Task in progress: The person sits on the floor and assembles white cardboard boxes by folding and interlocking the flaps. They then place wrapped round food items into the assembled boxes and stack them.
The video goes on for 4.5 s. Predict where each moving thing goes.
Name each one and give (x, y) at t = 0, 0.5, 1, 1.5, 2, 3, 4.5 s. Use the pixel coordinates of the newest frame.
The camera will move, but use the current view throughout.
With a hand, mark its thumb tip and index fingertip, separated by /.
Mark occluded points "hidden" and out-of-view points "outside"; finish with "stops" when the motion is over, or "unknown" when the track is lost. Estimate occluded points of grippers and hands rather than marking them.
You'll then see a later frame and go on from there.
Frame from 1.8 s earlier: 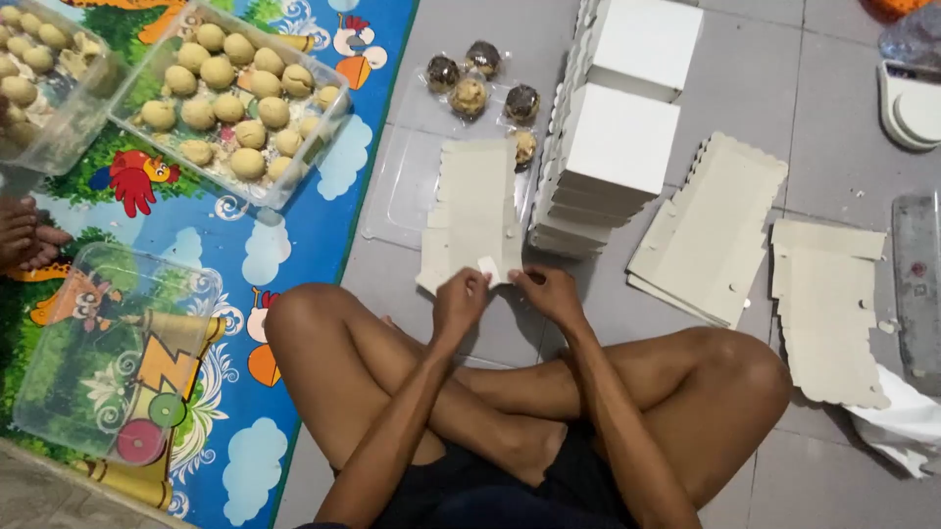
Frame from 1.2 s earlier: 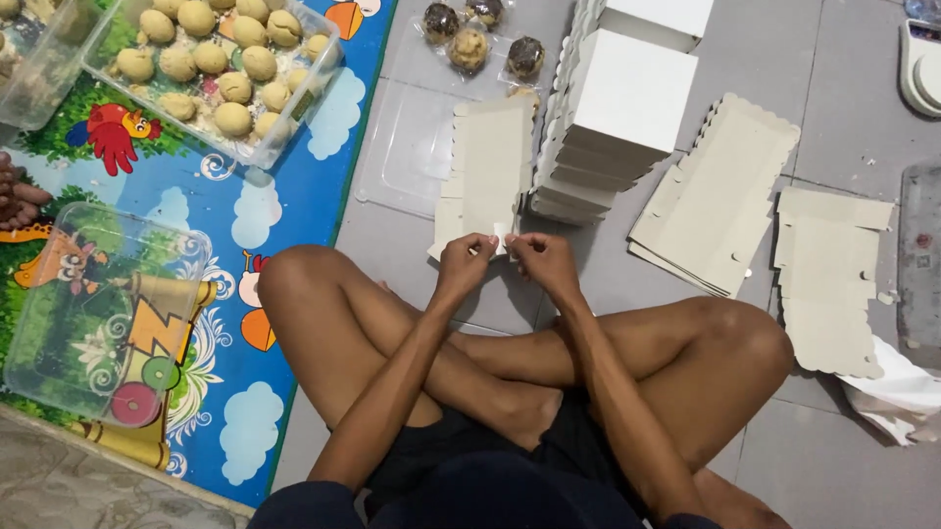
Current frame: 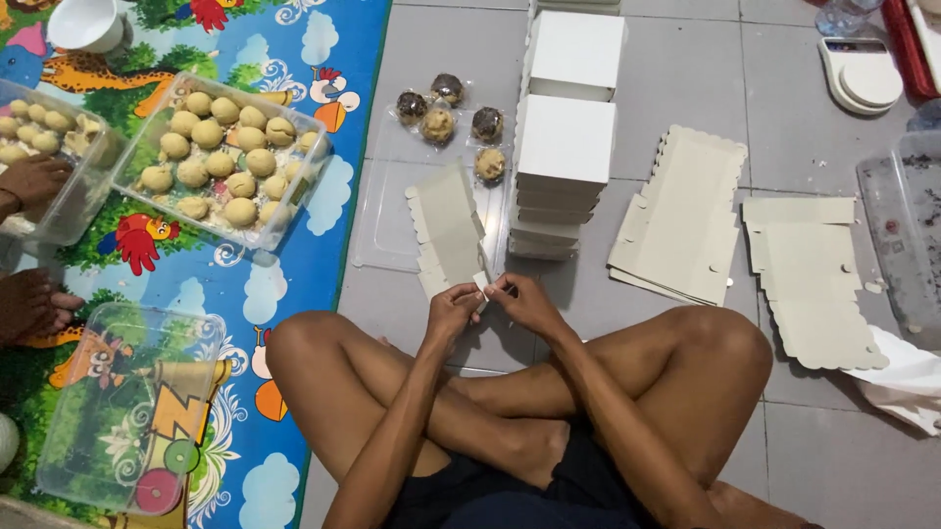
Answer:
white cardboard box blank with scalloped edge: (447, 232) (445, 241) (448, 245) (437, 247) (439, 283) (439, 282) (451, 286)
left hand: (481, 295)/(480, 289) (481, 294)/(483, 299) (485, 297)/(487, 290) (489, 297)/(485, 292) (486, 360)/(496, 329) (459, 277)/(456, 276) (481, 280)/(479, 287)
right hand: (489, 291)/(493, 294) (494, 286)/(494, 287) (494, 288)/(496, 292) (484, 298)/(490, 296) (500, 268)/(498, 266) (479, 286)/(481, 285) (488, 280)/(492, 278)

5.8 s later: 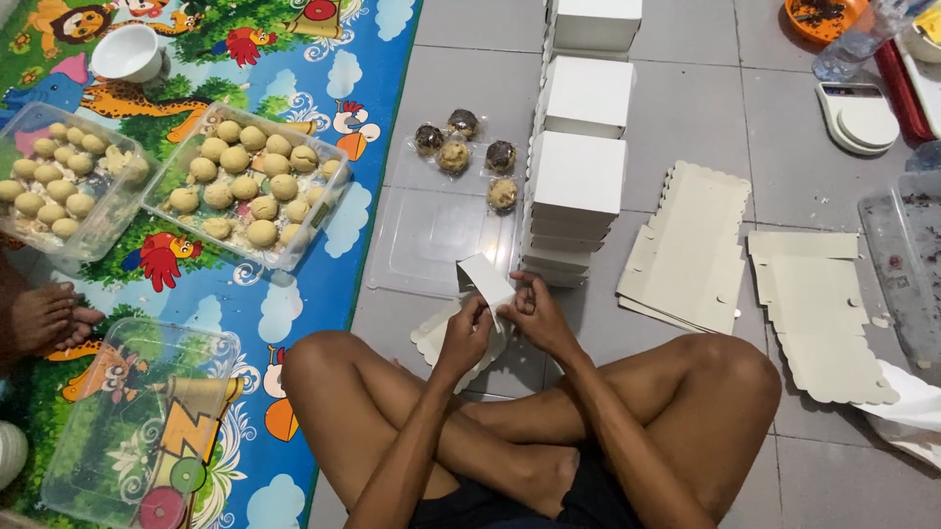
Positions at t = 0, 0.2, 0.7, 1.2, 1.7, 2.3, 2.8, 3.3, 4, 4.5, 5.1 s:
white cardboard box blank with scalloped edge: (468, 313) (464, 316) (459, 314) (479, 311) (464, 278) (466, 278) (476, 290) (481, 300) (481, 297) (463, 293) (469, 285)
left hand: (488, 310)/(495, 312) (494, 313)/(501, 316) (499, 317)/(501, 310) (507, 355)/(513, 369) (425, 285)/(404, 296) (462, 305)/(440, 296) (454, 295)/(451, 285) (441, 282)/(447, 275) (457, 292)/(455, 292) (476, 302)/(473, 302) (488, 303)/(485, 304)
right hand: (499, 308)/(512, 277) (498, 310)/(501, 281) (500, 296)/(501, 290) (553, 266)/(503, 268) (502, 292)/(507, 277) (495, 314)/(521, 279) (502, 317)/(503, 287) (510, 298)/(507, 287) (511, 310)/(500, 304) (491, 314)/(501, 289) (504, 298)/(502, 301)

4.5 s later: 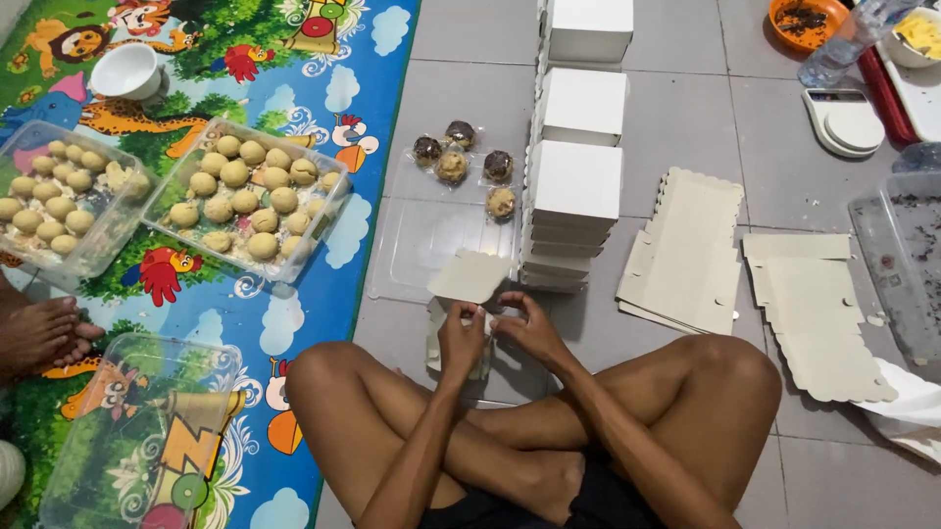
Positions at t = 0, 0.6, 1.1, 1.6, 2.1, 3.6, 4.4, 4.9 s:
white cardboard box blank with scalloped edge: (465, 301) (470, 293) (465, 294) (463, 296) (450, 299) (471, 297) (490, 325) (481, 316)
left hand: (478, 310)/(475, 310) (490, 310)/(487, 312) (494, 313)/(493, 314) (501, 316)/(497, 316) (503, 318)/(496, 318) (488, 312)/(495, 317) (448, 333)/(454, 339) (469, 333)/(485, 310)
right hand: (493, 321)/(502, 296) (506, 306)/(504, 308) (501, 307)/(504, 309) (504, 306)/(504, 306) (495, 310)/(498, 316) (491, 320)/(504, 322) (551, 280)/(518, 301) (497, 309)/(504, 291)

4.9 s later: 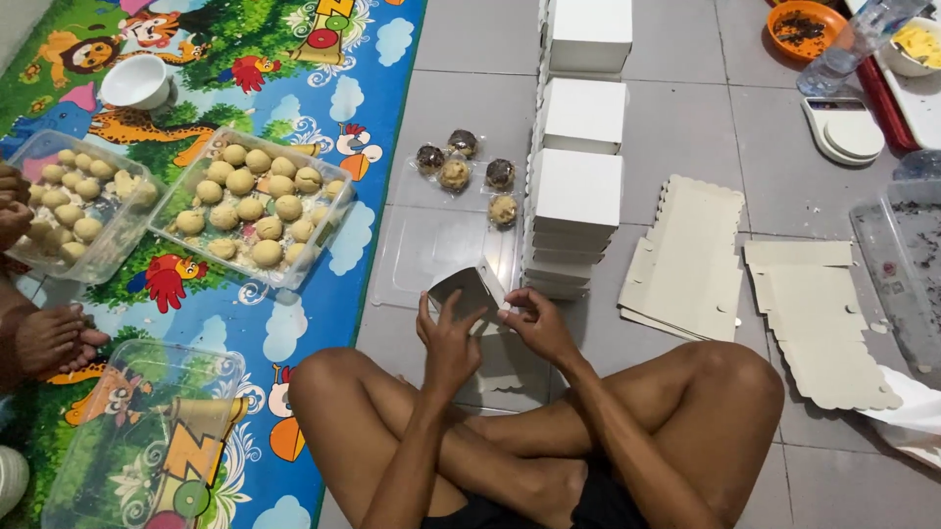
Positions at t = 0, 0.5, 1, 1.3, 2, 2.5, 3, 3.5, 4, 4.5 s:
white cardboard box blank with scalloped edge: (482, 320) (486, 329) (487, 345) (488, 346) (490, 347) (493, 351) (489, 352) (484, 355) (505, 364) (483, 343)
left hand: (471, 338)/(486, 315) (507, 328)/(503, 325) (490, 317)/(489, 323) (491, 317)/(489, 319) (496, 320)/(495, 320) (499, 322)/(495, 318) (494, 321)/(493, 315) (485, 329)/(489, 300) (490, 328)/(490, 322) (455, 317)/(458, 316)
right hand: (498, 314)/(505, 296) (510, 302)/(511, 306) (516, 305)/(513, 314) (503, 316)/(505, 320) (505, 319)/(507, 321) (500, 316)/(503, 319) (496, 320)/(498, 317) (489, 329)/(491, 329) (496, 326)/(499, 320) (511, 346)/(518, 311)

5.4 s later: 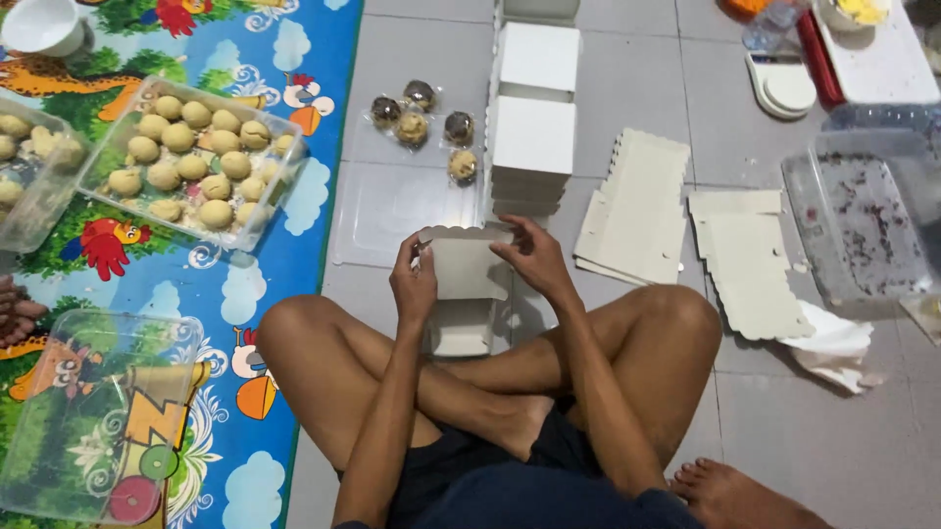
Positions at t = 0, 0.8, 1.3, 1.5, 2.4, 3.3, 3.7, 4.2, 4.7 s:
white cardboard box blank with scalloped edge: (463, 287) (481, 287) (475, 303) (470, 308) (471, 308) (480, 305) stops
left hand: (424, 249)/(424, 231) (439, 257)/(443, 233) (460, 262)/(444, 253) (498, 285)/(479, 282) (486, 281)/(483, 277) (504, 277)/(500, 274) (509, 274)/(499, 276) (512, 285)/(509, 280) (504, 282)/(508, 278)
right hand: (490, 244)/(502, 217) (512, 248)/(517, 240) (512, 268)/(503, 259) (504, 272)/(494, 265) (494, 273)/(496, 271) (510, 276)/(511, 273) (509, 270)/(509, 272) (518, 274)/(519, 278) (512, 277)/(516, 279)

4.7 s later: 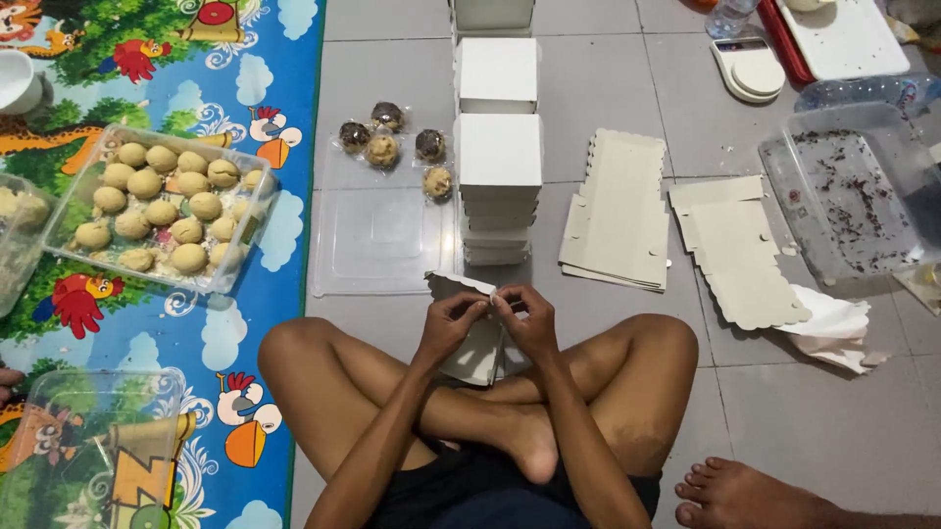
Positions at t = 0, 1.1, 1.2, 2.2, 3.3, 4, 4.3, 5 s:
white cardboard box blank with scalloped edge: (470, 332) (478, 330) (477, 331) (479, 331) (476, 330) (472, 330) (474, 324) (485, 344)
left hand: (487, 302)/(491, 298) (491, 304)/(492, 303) (491, 303)/(490, 302) (482, 305)/(488, 303) (472, 295)/(480, 301) (479, 302)/(477, 305) (489, 315)/(484, 301) (488, 398)/(489, 394)
right hand: (494, 296)/(499, 298) (496, 297)/(499, 302) (497, 295)/(500, 300) (491, 303)/(495, 303) (486, 308)/(489, 301) (488, 305)/(494, 295) (488, 302)/(498, 293) (543, 355)/(546, 340)

